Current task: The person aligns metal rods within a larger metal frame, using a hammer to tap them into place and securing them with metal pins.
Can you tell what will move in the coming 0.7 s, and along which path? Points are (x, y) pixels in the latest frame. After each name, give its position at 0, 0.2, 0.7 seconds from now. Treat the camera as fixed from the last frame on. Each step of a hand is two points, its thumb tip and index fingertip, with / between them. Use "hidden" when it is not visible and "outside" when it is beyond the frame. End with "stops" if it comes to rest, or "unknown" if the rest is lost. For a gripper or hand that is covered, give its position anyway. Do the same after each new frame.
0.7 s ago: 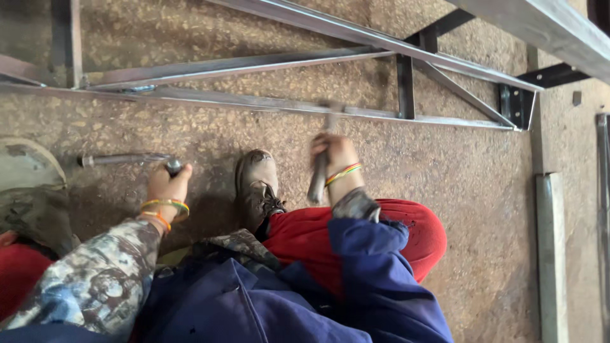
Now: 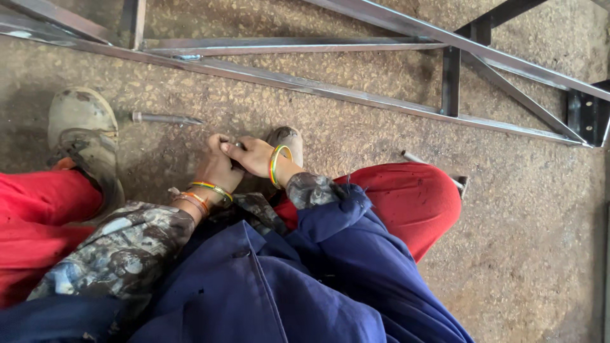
short steel pin: (235, 152) (234, 148) (448, 120)
left hand: (241, 162)/(222, 139) (242, 162)/(225, 132) (163, 145)/(152, 125)
right hand: (224, 148)/(235, 153) (232, 141)/(248, 145) (403, 116)/(420, 115)

